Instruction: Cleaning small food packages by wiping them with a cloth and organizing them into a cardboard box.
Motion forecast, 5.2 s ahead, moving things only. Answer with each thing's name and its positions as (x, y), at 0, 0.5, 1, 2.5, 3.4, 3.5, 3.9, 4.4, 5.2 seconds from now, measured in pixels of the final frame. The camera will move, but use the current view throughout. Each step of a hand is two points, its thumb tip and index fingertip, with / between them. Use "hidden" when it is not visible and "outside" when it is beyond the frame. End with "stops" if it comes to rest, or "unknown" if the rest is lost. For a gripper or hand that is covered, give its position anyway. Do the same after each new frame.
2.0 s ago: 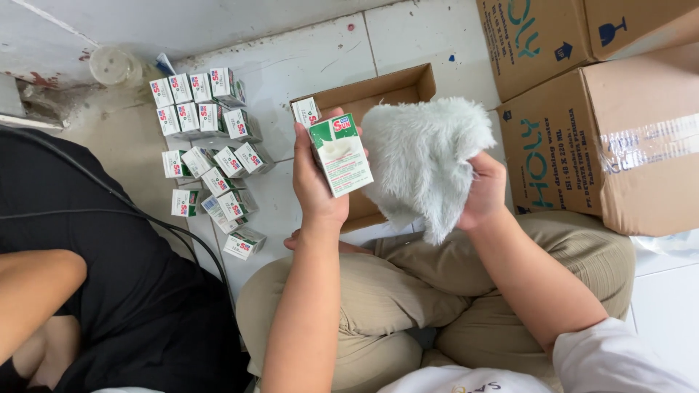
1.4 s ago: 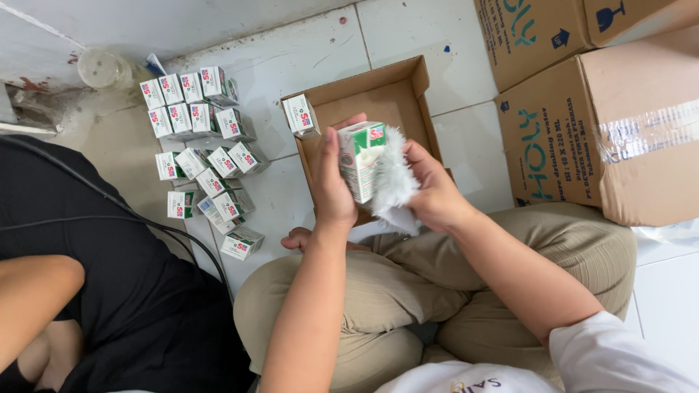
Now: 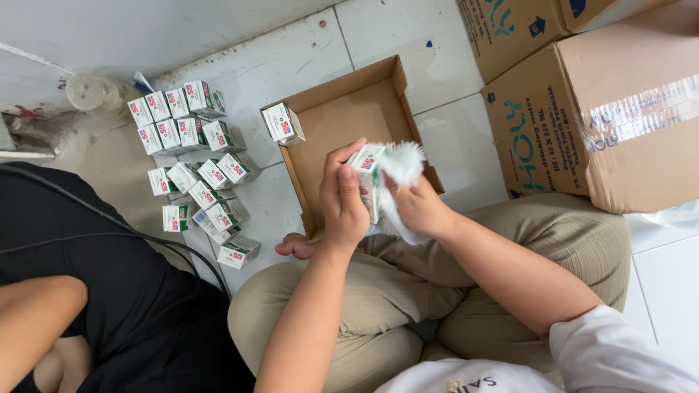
small green and white milk carton: (369, 179) (350, 183) (379, 189) (353, 169) (325, 162) (325, 163) (346, 165) (355, 161) (348, 165)
fluffy white cloth: (400, 181) (376, 203) (413, 172) (409, 158) (361, 184) (360, 187) (362, 186) (364, 179) (366, 181)
left hand: (342, 167)/(360, 141) (311, 166)/(345, 142) (352, 178)/(374, 148) (319, 140)/(346, 128) (287, 138)/(314, 128) (284, 138)/(311, 130) (323, 138)/(343, 134) (333, 141)/(350, 133) (327, 138)/(344, 133)
right hand: (382, 162)/(377, 198) (375, 215)/(365, 175) (411, 169)/(379, 184) (409, 136)/(403, 134) (387, 183)/(357, 184) (388, 181)/(357, 185) (389, 181)/(354, 177) (393, 177)/(357, 167) (391, 180)/(358, 173)

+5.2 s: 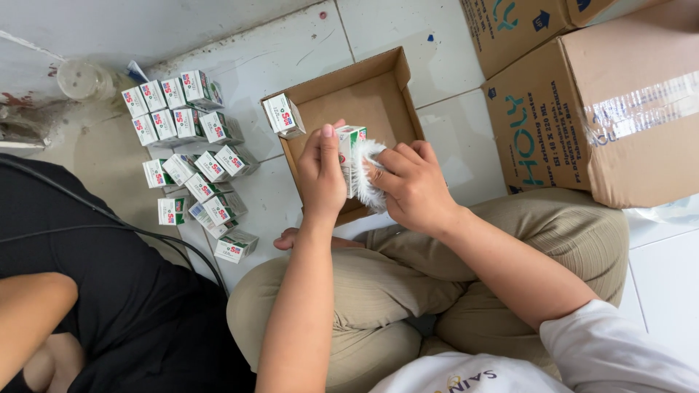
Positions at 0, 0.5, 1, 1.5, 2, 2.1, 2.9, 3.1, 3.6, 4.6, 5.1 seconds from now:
fluffy white cloth: (368, 175) (364, 175) (364, 173) (415, 142) (422, 130) (409, 134) (357, 186) (375, 166) (367, 184) (380, 154) (379, 189)
left hand: (329, 129)/(345, 125) (330, 126)/(349, 123) (332, 125)/(351, 123) (308, 121)/(340, 113) (301, 119)/(332, 112) (300, 119)/(331, 112) (302, 128)/(328, 116) (324, 125)/(351, 116) (315, 126)/(342, 120) (320, 124)/(351, 120) (307, 125)/(338, 118)
right hand: (394, 173)/(360, 165) (390, 175)/(359, 168) (392, 175)/(356, 168) (426, 138)/(409, 113) (516, 92)/(428, 66) (452, 105)/(410, 90) (384, 184)/(346, 181) (399, 165)/(366, 158) (359, 191)/(351, 175) (383, 153)/(367, 140) (375, 180)/(349, 179)

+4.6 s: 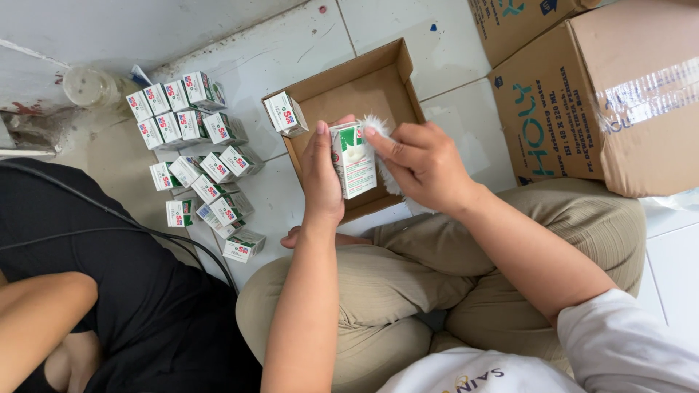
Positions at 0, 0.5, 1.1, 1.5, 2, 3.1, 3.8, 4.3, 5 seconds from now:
small green and white milk carton: (354, 159) (346, 155) (339, 152) (325, 145) (350, 158) (364, 160) (370, 167) (350, 156) (363, 162)
fluffy white cloth: (382, 151) (382, 186) (382, 180) (406, 161) (386, 167) (397, 180) (398, 169) (402, 164) (401, 149)
left hand: (321, 123)/(352, 117) (308, 124)/(340, 115) (298, 120)/(330, 112) (291, 124)/(319, 113) (315, 126)/(347, 123) (342, 126)/(364, 143) (356, 131)/(370, 155) (329, 123)/(349, 130) (337, 121)/(369, 127)
right hand: (386, 150)/(369, 137) (378, 177)/(352, 177) (387, 172)/(359, 173) (408, 140)/(394, 108) (389, 154)/(373, 144) (388, 157)/(370, 140) (403, 154)/(374, 145) (404, 185)/(376, 190) (396, 136)/(383, 134)

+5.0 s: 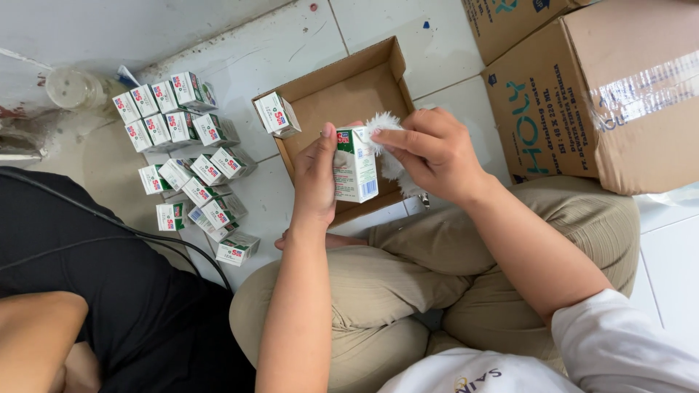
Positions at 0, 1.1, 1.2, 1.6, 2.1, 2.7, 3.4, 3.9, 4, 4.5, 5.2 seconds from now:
small green and white milk carton: (355, 165) (356, 164) (356, 163) (355, 161) (353, 160) (355, 159) (361, 162) (358, 153) (359, 154) (370, 165) (366, 169)
left hand: (328, 123)/(361, 129) (327, 119)/(361, 137) (329, 125)/(359, 125) (334, 128)/(350, 120) (332, 130)/(345, 119) (334, 129)/(349, 119) (340, 128)/(357, 118) (330, 124)/(354, 114) (332, 122)/(356, 114) (348, 131)/(370, 123) (337, 130)/(371, 125)
right hand: (388, 138)/(375, 136) (385, 138)/(378, 138) (385, 141)/(379, 143) (380, 154)/(369, 147) (392, 137)/(380, 132) (388, 137)/(373, 135) (387, 148)/(386, 143) (386, 144)/(378, 145) (388, 144)/(382, 144) (409, 128)/(397, 143) (406, 133)/(389, 156)

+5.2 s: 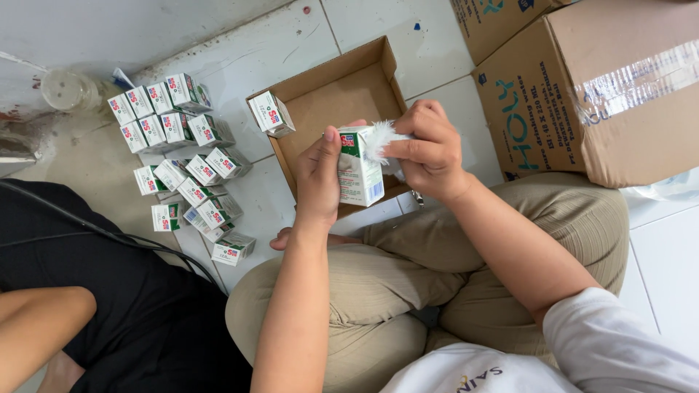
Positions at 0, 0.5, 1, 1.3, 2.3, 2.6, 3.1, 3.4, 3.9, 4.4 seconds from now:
small green and white milk carton: (359, 166) (355, 168) (357, 164) (348, 163) (323, 151) (336, 156) (346, 158) (330, 155) (319, 147) (349, 160)
fluffy white cloth: (383, 146) (401, 125) (385, 135) (374, 143) (377, 150) (372, 151) (367, 142) (378, 150) (371, 155) (376, 150)
left hand: (330, 127)/(364, 123) (325, 124)/(359, 142) (328, 122)/(364, 128) (327, 131)/(344, 123) (295, 120)/(314, 127) (312, 130)/(334, 140) (317, 119)/(346, 146) (297, 129)/(323, 141) (279, 117)/(304, 116) (326, 123)/(352, 121)
right hand: (398, 130)/(381, 154) (420, 103)/(406, 112) (392, 126)/(382, 139) (381, 145)/(368, 155) (358, 168)/(343, 173) (368, 159)/(352, 166) (378, 147)/(349, 148) (365, 159)/(343, 161) (367, 172)/(349, 172) (385, 149)/(365, 151)

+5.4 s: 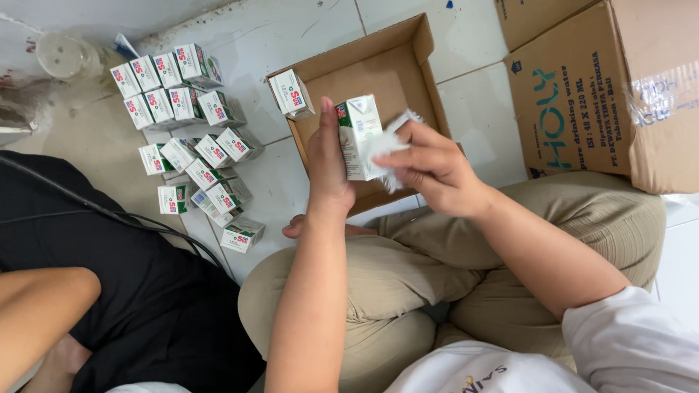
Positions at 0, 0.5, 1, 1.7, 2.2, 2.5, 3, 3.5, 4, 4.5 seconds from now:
small green and white milk carton: (359, 138) (378, 152) (380, 147) (383, 155) (385, 157) (386, 159) (381, 143) (384, 149) (388, 154) (391, 152)
fluffy white cloth: (391, 148) (409, 140) (410, 127) (419, 125) (418, 132) (414, 135) (418, 129) (413, 136) (419, 142) (423, 130)
left hand: (325, 105)/(361, 115) (358, 107)/(384, 104) (370, 113)/(381, 97) (361, 113)/(382, 137) (374, 112)/(379, 152) (381, 115)/(377, 156) (356, 105)/(382, 129) (368, 112)/(384, 139) (380, 120)/(388, 150) (371, 106)/(391, 140)
right hand: (397, 161)/(374, 157) (428, 141)/(402, 156) (413, 138)/(406, 117) (422, 118)/(416, 104) (412, 134)/(421, 121) (415, 128)/(417, 119) (428, 105)/(421, 106) (414, 123)/(412, 121) (418, 126)/(421, 130) (426, 115)/(425, 117)

